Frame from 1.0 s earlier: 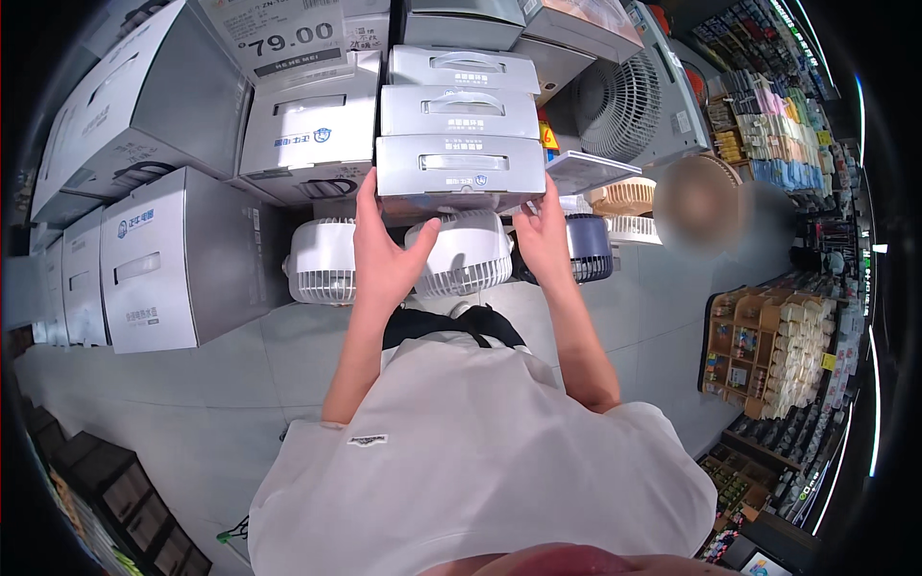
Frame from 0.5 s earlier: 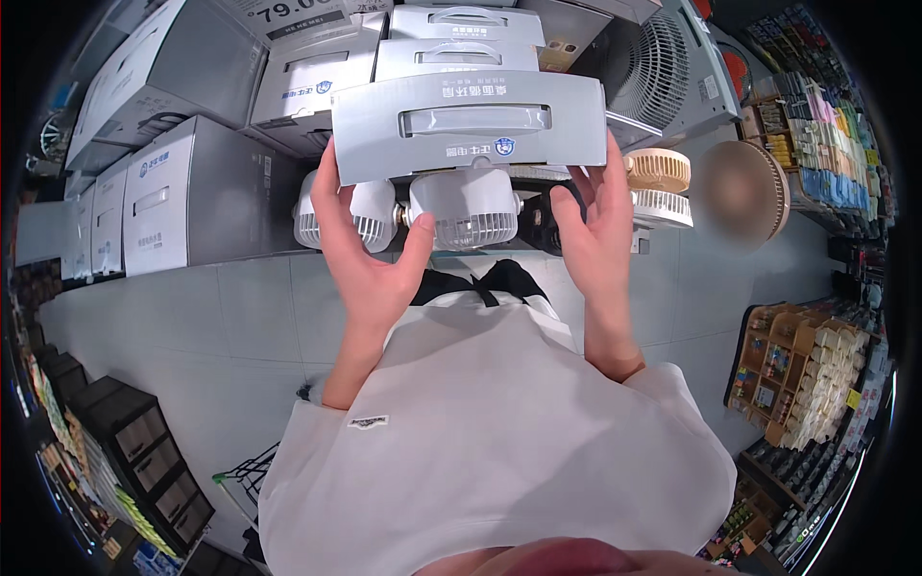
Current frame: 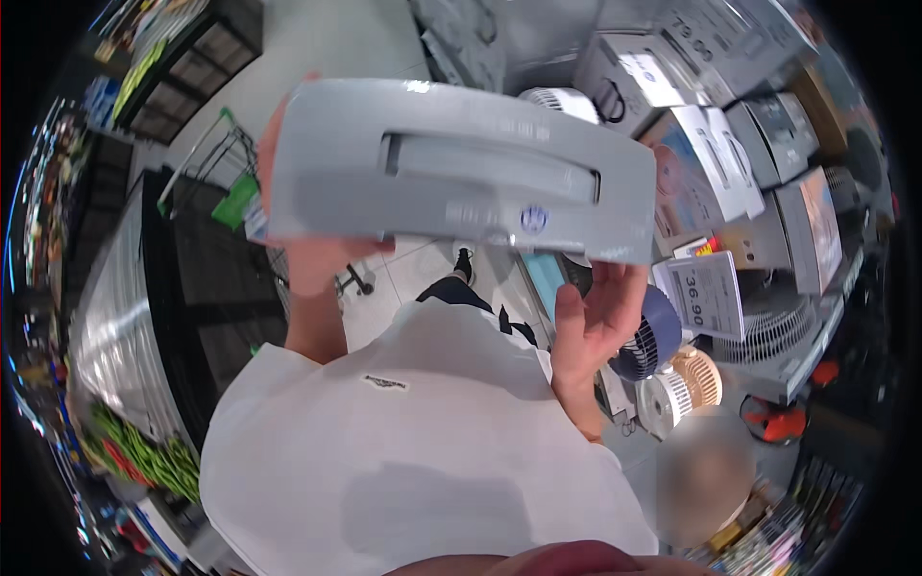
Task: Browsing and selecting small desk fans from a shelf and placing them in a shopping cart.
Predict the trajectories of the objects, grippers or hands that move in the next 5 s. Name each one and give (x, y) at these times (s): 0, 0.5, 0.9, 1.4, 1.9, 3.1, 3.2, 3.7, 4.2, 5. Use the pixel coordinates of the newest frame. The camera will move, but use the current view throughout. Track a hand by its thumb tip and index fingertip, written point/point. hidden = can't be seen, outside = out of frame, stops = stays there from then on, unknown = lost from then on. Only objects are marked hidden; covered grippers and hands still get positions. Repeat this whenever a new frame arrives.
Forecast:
gray desk fan box with carry handle: (464, 173) (265, 292) (215, 309) (256, 250) (275, 235) stops
black wire shopping cart with green trim: (238, 194) (238, 194) (238, 194) (246, 253) (274, 247) (240, 239) (238, 235) (260, 231) stops
left hand: (336, 167)/(289, 98) (287, 318)/(229, 288) (219, 332)/(187, 327) (301, 297)/(293, 302) (341, 272)/(328, 289) (337, 298)/(330, 289) (337, 301)/(328, 291) (327, 294)/(320, 281) (414, 291)/(414, 284) (555, 225)/(563, 217)
right hand: (565, 290)/(629, 226) (322, 276)/(287, 219) (250, 300)/(219, 274) (263, 252)/(256, 233) (287, 227)/(267, 212) (331, 200)/(325, 207) (356, 204)/(352, 209) (432, 250)/(422, 247) (528, 329)/(515, 320) (601, 304)/(597, 294)

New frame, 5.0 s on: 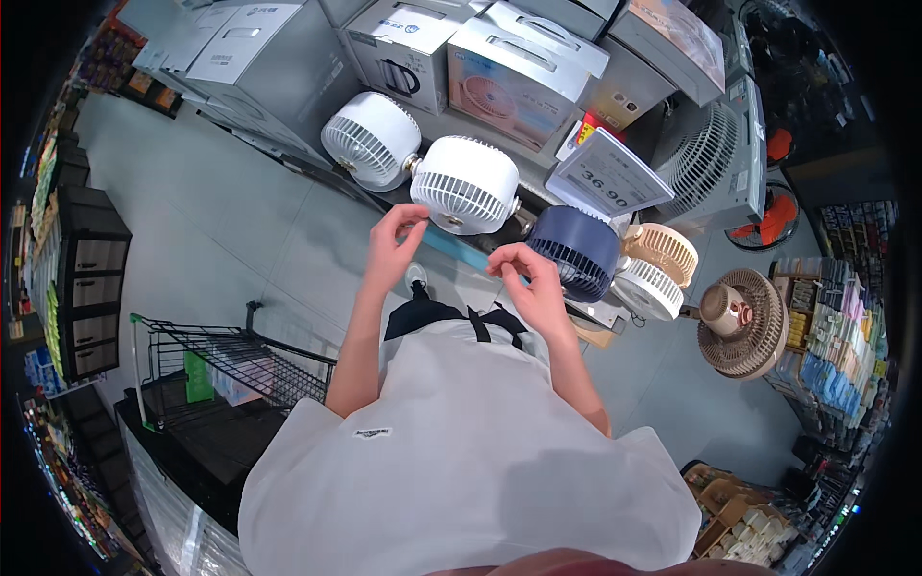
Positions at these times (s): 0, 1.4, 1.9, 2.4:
black wire shopping cart with green trim: (230, 377) (230, 377) (252, 397) (256, 392)
left hand: (423, 226)/(425, 214) (282, 342)/(278, 339) (297, 378)/(305, 386) (299, 382)/(305, 383)
right hand: (507, 267)/(496, 261) (306, 329)/(301, 334) (315, 314)/(313, 312) (241, 344)/(239, 352)

